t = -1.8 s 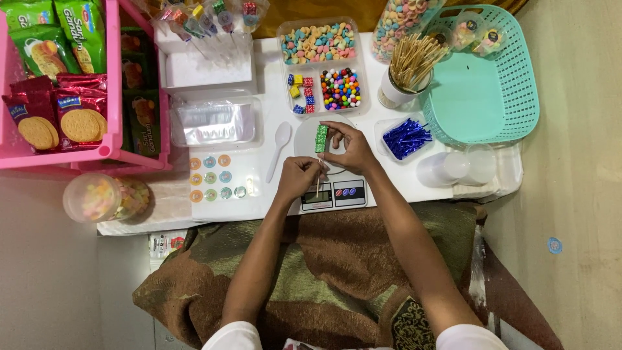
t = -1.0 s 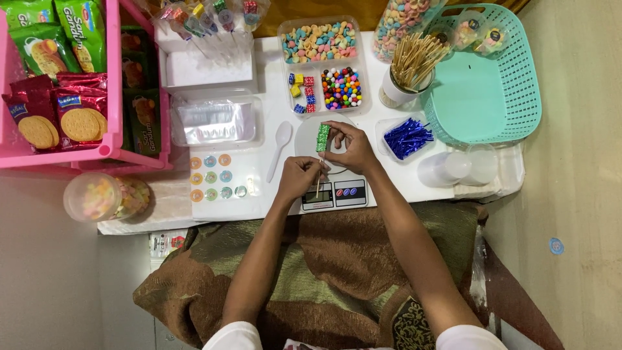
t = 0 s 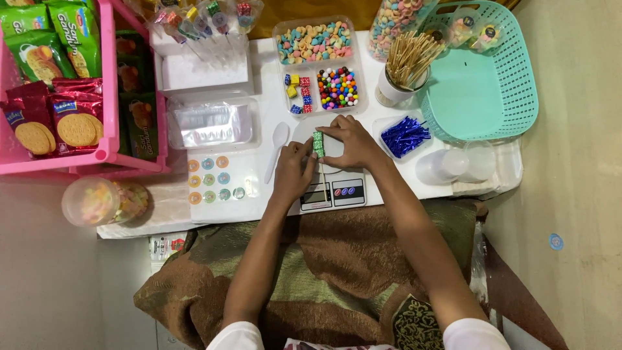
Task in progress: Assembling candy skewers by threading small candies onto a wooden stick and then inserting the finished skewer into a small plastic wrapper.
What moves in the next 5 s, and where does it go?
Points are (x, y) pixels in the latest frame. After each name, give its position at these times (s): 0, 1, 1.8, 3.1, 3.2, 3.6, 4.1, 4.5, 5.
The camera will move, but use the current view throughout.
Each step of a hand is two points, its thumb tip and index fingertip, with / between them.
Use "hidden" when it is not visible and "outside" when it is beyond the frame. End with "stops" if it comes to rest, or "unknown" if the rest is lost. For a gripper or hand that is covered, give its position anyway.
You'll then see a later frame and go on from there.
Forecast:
left hand: (314, 155)/(313, 140) (320, 162)/(317, 141) (323, 162)/(317, 139) (325, 159)/(317, 136) (325, 160)/(317, 138) (325, 160)/(319, 139) (318, 150)/(312, 135) (210, 125)/(190, 116) (222, 126)/(224, 116)

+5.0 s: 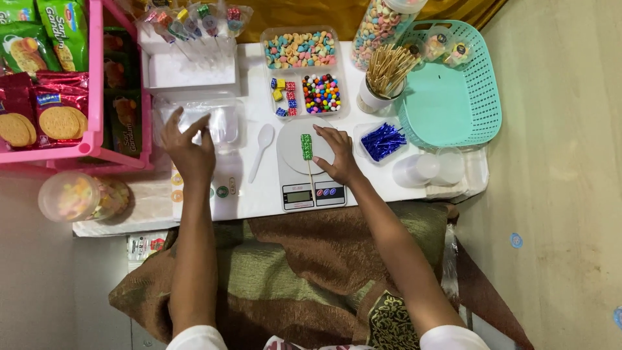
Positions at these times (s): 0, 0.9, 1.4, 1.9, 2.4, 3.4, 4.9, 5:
small clear plastic wrapper: (220, 136) (306, 159) (302, 155) (291, 166) (310, 167) (308, 161) (308, 168) (311, 151)
left hand: (207, 127)/(209, 118) (280, 154)/(275, 132) (277, 149)/(278, 147) (272, 146)/(277, 161) (301, 169)/(301, 155) (298, 175)/(296, 146) (303, 177)/(300, 160) (286, 158)/(276, 128)
right hand: (312, 160)/(313, 127) (312, 168)/(312, 138) (322, 149)/(315, 141) (297, 167)/(293, 167) (307, 150)/(317, 158) (317, 155)/(325, 148) (321, 173)/(323, 163) (328, 159)/(341, 134)

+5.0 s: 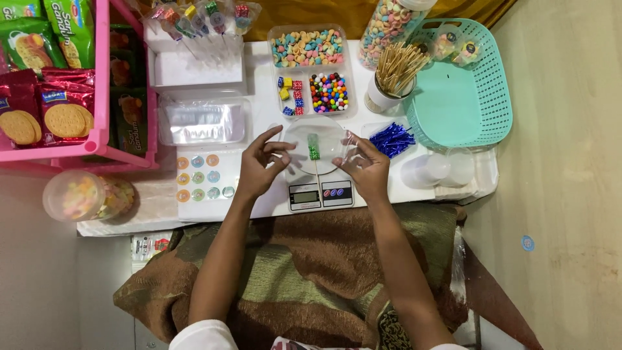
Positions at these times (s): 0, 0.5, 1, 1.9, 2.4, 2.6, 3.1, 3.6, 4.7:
green dice candy skewer: (314, 153) (314, 153) (314, 153) (314, 151) (326, 167) (321, 169) (311, 173) (315, 169) (310, 160)
small clear plastic wrapper: (316, 151) (296, 167) (289, 164) (283, 159) (282, 157) (284, 157) (300, 166) (314, 168) (311, 162)
left hand: (291, 158)/(280, 128) (276, 150)/(279, 135) (258, 139)/(261, 142) (254, 137)/(259, 129) (249, 136)/(256, 129) (249, 136)/(256, 129) (279, 144)/(283, 131) (310, 162)/(310, 142) (303, 148)/(314, 143)
right hand: (333, 160)/(346, 134) (297, 174)/(290, 167) (301, 176)/(299, 170) (307, 156)/(318, 149) (326, 175)/(329, 165) (320, 177)/(324, 167) (312, 180)/(315, 169) (314, 177)/(333, 161) (316, 174)/(320, 177)

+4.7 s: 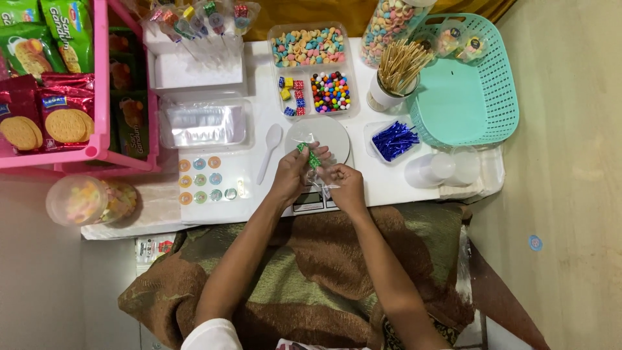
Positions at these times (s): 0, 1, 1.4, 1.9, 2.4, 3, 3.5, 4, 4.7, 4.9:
green dice candy skewer: (312, 159) (310, 150) (305, 153) (305, 152) (317, 157) (322, 150) (321, 152) (316, 151) stops
small clear plastic wrapper: (313, 161) (313, 156) (311, 157) (310, 158) (320, 166) (323, 155) (323, 157) (317, 151) stops
left hand: (305, 147)/(316, 142) (310, 153)/(317, 152) (307, 151)/(314, 150) (308, 151)/(315, 151) (324, 164)/(330, 166) (338, 164)/(335, 176) (321, 156)/(330, 166) (316, 158)/(320, 170) (311, 154)/(316, 165) (313, 157)/(319, 164)
right hand: (318, 173)/(323, 176) (315, 163)/(316, 169) (317, 170)/(317, 171) (315, 176)/(312, 171) (324, 157)/(318, 160) (321, 134)/(322, 135) (315, 142)/(319, 142) (317, 140)/(318, 135) (314, 142)/(318, 148) (316, 142)/(321, 148)

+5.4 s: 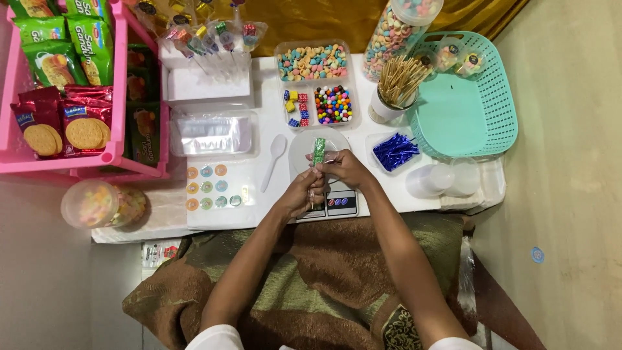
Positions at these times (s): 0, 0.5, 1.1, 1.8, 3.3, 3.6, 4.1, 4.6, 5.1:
green dice candy skewer: (318, 157) (317, 153) (329, 163) (329, 164) (311, 151) (319, 155) (320, 151) (318, 152) (313, 156)
small clear plastic wrapper: (320, 156) (319, 152) (330, 163) (330, 164) (313, 150) (321, 154) (321, 151) (319, 154) (314, 158)
left hand: (317, 168)/(319, 175) (315, 163)/(321, 173) (322, 169)/(330, 181) (320, 169)/(328, 180) (307, 159)/(311, 170) (316, 165)/(321, 176) (315, 160)/(319, 175) (318, 166)/(317, 166) (315, 171)/(317, 168)
right hand: (311, 168)/(320, 176) (314, 161)/(322, 171) (331, 141)/(330, 146) (329, 140)/(332, 147) (318, 162)/(316, 162) (311, 164)/(313, 170) (317, 164)/(323, 164) (318, 161)/(324, 161) (316, 166)/(316, 163)

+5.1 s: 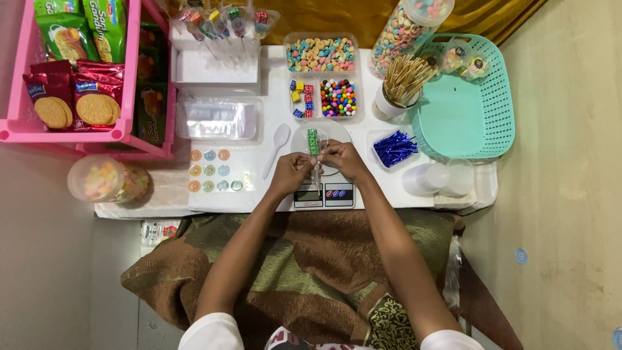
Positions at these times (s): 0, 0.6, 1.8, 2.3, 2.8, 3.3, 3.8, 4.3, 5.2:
green dice candy skewer: (314, 149) (313, 147) (316, 151) (315, 151) (318, 153) (318, 152) (316, 152) (332, 168) hidden
small clear plastic wrapper: (315, 151) (315, 150) (318, 152) (318, 153) (320, 153) (319, 153) (318, 153) (333, 170) hidden
blue metallic twist tie: hidden hidden hidden (390, 148) (318, 162) (318, 163) (317, 161) (319, 170) hidden
left hand: (315, 163)/(317, 161) (309, 157)/(316, 159) (318, 165)/(319, 165) (318, 164)/(319, 165) (318, 165)/(320, 166) (317, 164)/(320, 167) (317, 161)/(321, 175) (320, 175)/(324, 184) (311, 170)/(314, 182)
right hand: (316, 158)/(316, 156) (318, 158)/(319, 153) (389, 149)/(392, 152) (386, 149)/(385, 146) (318, 164)/(322, 166) (323, 168)/(320, 167) (325, 167)/(323, 166) (335, 177)/(338, 181) (325, 169)/(321, 164)

